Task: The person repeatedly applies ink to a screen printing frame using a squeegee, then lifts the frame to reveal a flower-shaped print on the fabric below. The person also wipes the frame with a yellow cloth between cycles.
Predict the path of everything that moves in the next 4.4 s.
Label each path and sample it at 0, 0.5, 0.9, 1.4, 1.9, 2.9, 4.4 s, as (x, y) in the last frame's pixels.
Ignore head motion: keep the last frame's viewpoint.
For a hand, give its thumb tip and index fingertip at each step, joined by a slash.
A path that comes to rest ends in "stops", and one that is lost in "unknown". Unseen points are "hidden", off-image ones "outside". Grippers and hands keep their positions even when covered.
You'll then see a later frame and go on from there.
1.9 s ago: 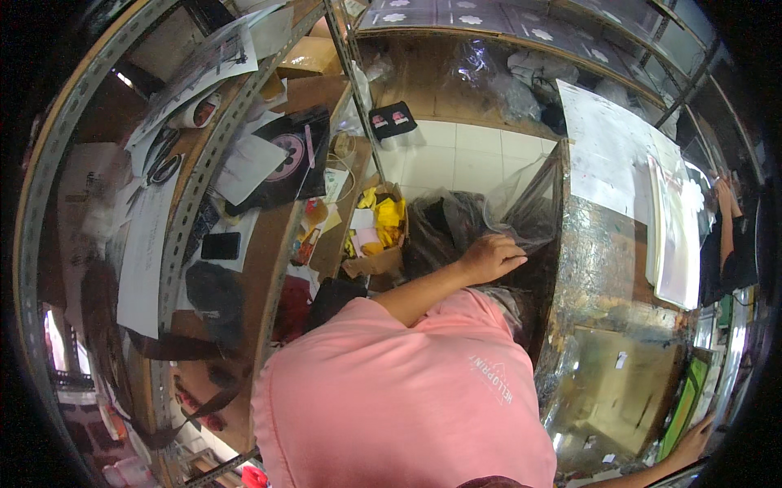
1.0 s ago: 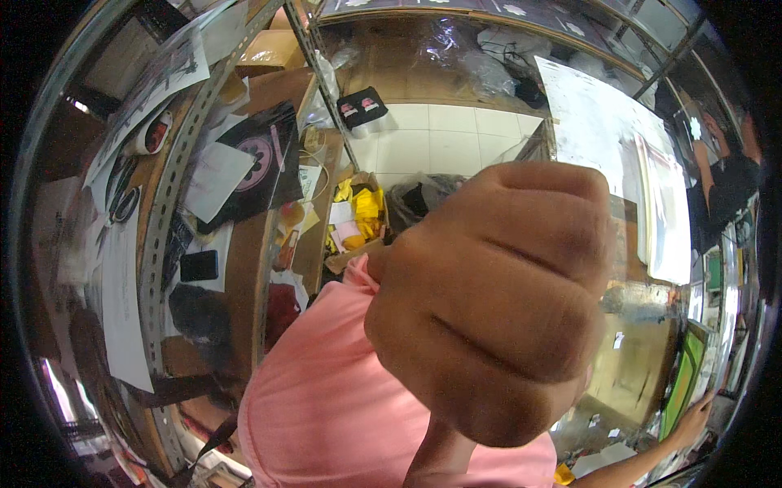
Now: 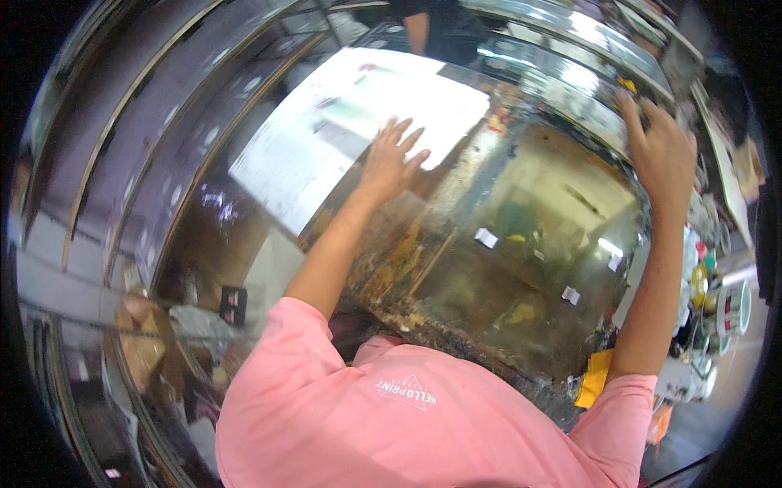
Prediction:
screen printing frame: (568, 88) (599, 110) (616, 125) (622, 130) (613, 142) (596, 136) (566, 215)
clear plastic sheet: (397, 107) (412, 110) (521, 163) (554, 208) (553, 216) (550, 217) hidden
left hand: (427, 155)/(419, 132) (411, 124)/(412, 115) (543, 210)/(534, 199) (563, 315)/(573, 252) (569, 324)/(579, 264) (570, 266)/(569, 234) (486, 269)/(479, 207)
right hand: (625, 108)/(640, 101) (628, 93)/(648, 127) (625, 93)/(643, 127) (631, 80)/(648, 124) (629, 76)/(649, 121) (620, 117)/(640, 146) (566, 177)/(577, 174)

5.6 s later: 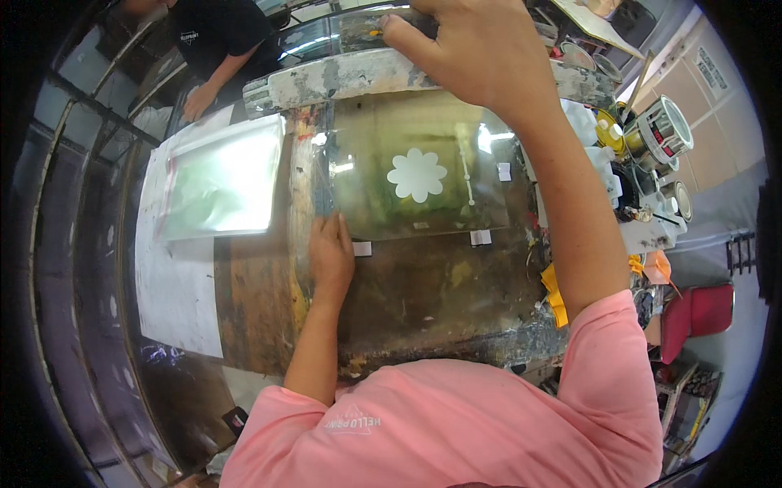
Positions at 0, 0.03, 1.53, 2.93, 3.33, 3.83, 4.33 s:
screen printing frame: (397, 68) (398, 68) (367, 73) (403, 60) (389, 96) (421, 159) (421, 158)
wooden squeegee: (393, 24) (395, 24) (409, 36) hidden hidden (423, 228) (403, 108)
clear plastic sheet: (415, 173) (415, 173) (210, 114) hidden hidden hidden hidden
clear plastic sheet: (222, 181) (222, 181) (220, 180) (411, 172) stops
left hand: (343, 219)/(337, 210) (344, 212)/(339, 204) (237, 196)/(233, 201) (489, 269)/(470, 204) (387, 188)/(350, 159) (385, 262)/(340, 230) (386, 267)/(336, 222)
right hand: (395, 22)/(437, 27) (395, 22)/(436, 27) (402, 41)/(431, 27) (393, 10)/(436, 21) (401, 59)/(439, 43) (422, 246)/(430, 227) (396, 116)/(410, 106)

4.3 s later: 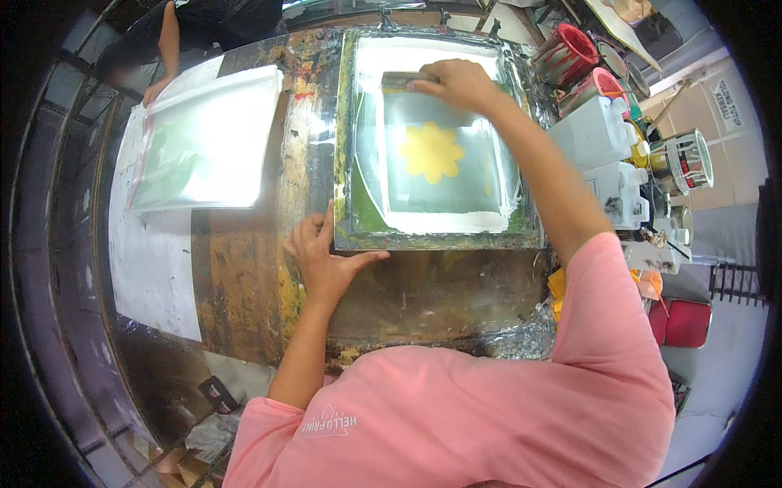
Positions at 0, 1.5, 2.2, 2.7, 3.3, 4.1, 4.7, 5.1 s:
screen printing frame: (436, 142) (456, 76) (457, 48) (413, 24) (410, 38) (462, 37) (458, 50) (440, 86)
wooden squeegee: (419, 82) (454, 21) outside outside (458, 2) hidden hidden (453, 44)
clear plastic sheet: (427, 159) (427, 159) (398, 137) (255, 139) (158, 88) hidden hidden hidden
clear plastic sheet: (208, 144) (208, 144) (208, 144) (201, 146) (194, 149) (421, 154) (421, 161) (427, 161)
left hand: (384, 257)/(332, 203) (378, 232)/(323, 186) (294, 153)/(264, 121) (189, 166)/(159, 155) (201, 167)/(202, 166) (488, 253)/(461, 179) (487, 262)/(466, 195) (385, 165)/(339, 130)
right hand: (412, 90)/(426, 80) (468, 16)/(507, 31) outside/(503, 8) outside (458, 2)/outside outside outside (455, 44)/(496, 39)

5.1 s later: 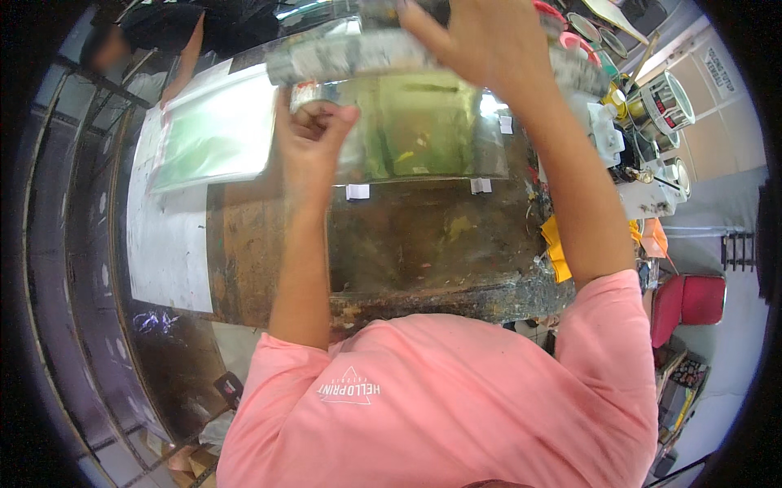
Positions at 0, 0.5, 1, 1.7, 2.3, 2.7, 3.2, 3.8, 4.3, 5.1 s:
screen printing frame: (409, 49) (428, 110) (426, 110) (430, 108) (410, 37) (415, 12) (389, 5) (375, 4) (387, 10) (401, 16)
wooden squeegee: (409, 12) (426, 180) (412, 66) (425, 167) outside outside outside outside hidden hidden
clear plastic sheet: (413, 128) (413, 128) (413, 128) (413, 128) (413, 128) (427, 115) (298, 79) (208, 52) (208, 52) hidden
clear plastic sheet: (217, 132) (217, 132) (217, 132) (217, 132) (217, 132) (217, 132) (217, 132) (217, 132) (313, 132) (415, 130)
left hand: (373, 120)/(336, 100) (385, 215)/(339, 175) (383, 218)/(334, 167) (384, 205)/(333, 160) (374, 190)/(322, 144) (380, 143)/(342, 113) (230, 137)/(208, 113) (245, 157)/(230, 148) (382, 151)/(361, 140) (482, 217)/(461, 155)
right hand: (407, 10)/(447, 6) (423, 198)/(433, 180) (402, 72)/(416, 64) (420, 173)/(440, 157) outside outside outside outside outside outside

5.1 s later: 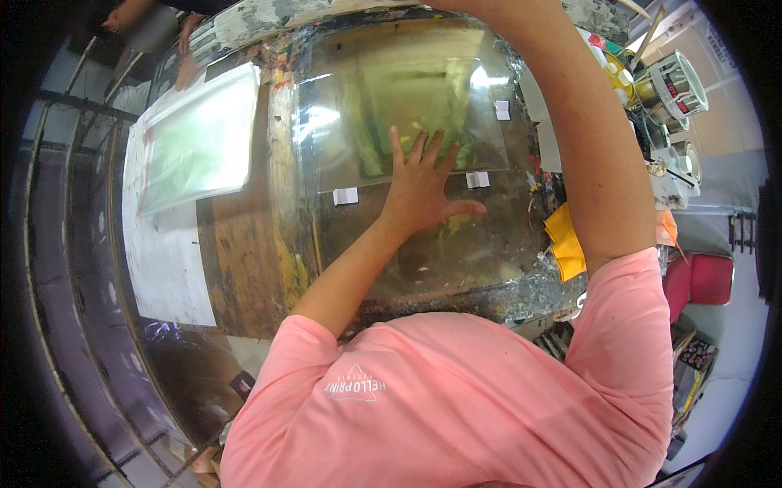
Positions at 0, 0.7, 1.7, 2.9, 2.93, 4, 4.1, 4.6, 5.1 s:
screen printing frame: (360, 7) (406, 97) (408, 102) outside outside (414, 104) (413, 103) stops
wooden squeegee: hidden (410, 155) (394, 52) hidden hidden (419, 179) (413, 166) (390, 40) (413, 132)
left hand: (479, 212)/(454, 145) (367, 204)/(323, 169) (377, 216)/(319, 169) (372, 203)/(325, 168) (372, 203)/(325, 168) (376, 216)/(326, 177) (376, 220)/(326, 180) (377, 217)/(320, 172) (378, 212)/(319, 170)
right hand: outside (406, 173)/(424, 157) (386, 62)/(398, 50) outside outside (421, 196)/(421, 173) (417, 182)/(416, 159) (386, 47)/(398, 38) (409, 147)/(423, 130)

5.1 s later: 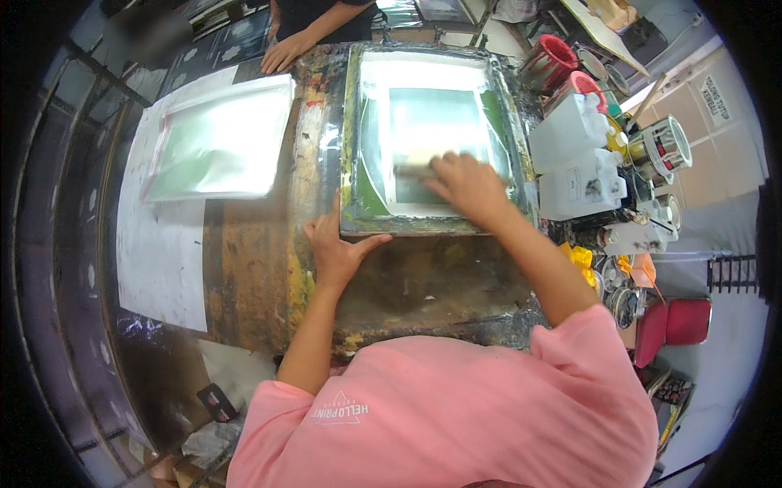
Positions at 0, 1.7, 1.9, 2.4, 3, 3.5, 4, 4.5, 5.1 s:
screen printing frame: (434, 139) (468, 48) (465, 46) (471, 46) (422, 28) (430, 31) (463, 23) (456, 12) (459, 26)
wooden squeegee: (431, 171) outside outside outside outside outside hidden hidden hidden
clear plastic sheet: (431, 154) (431, 154) (431, 154) (435, 149) (263, 100) (258, 111) (258, 111) (258, 111) hidden
clear plastic sheet: (222, 142) (222, 142) (222, 142) (222, 142) hidden hidden hidden (217, 144) (418, 145)
left hand: (389, 240)/(338, 193) (379, 234)/(335, 199) (382, 231)/(337, 197) (371, 164)/(342, 141) (193, 150)/(170, 135) (213, 154)/(187, 140) (242, 170)/(234, 158) (278, 152)/(276, 146) (485, 234)/(463, 167)
right hand: (427, 183)/(440, 169) outside/(468, 7) outside/(471, 8) outside/(470, 6) outside (457, 1)/outside outside outside outside

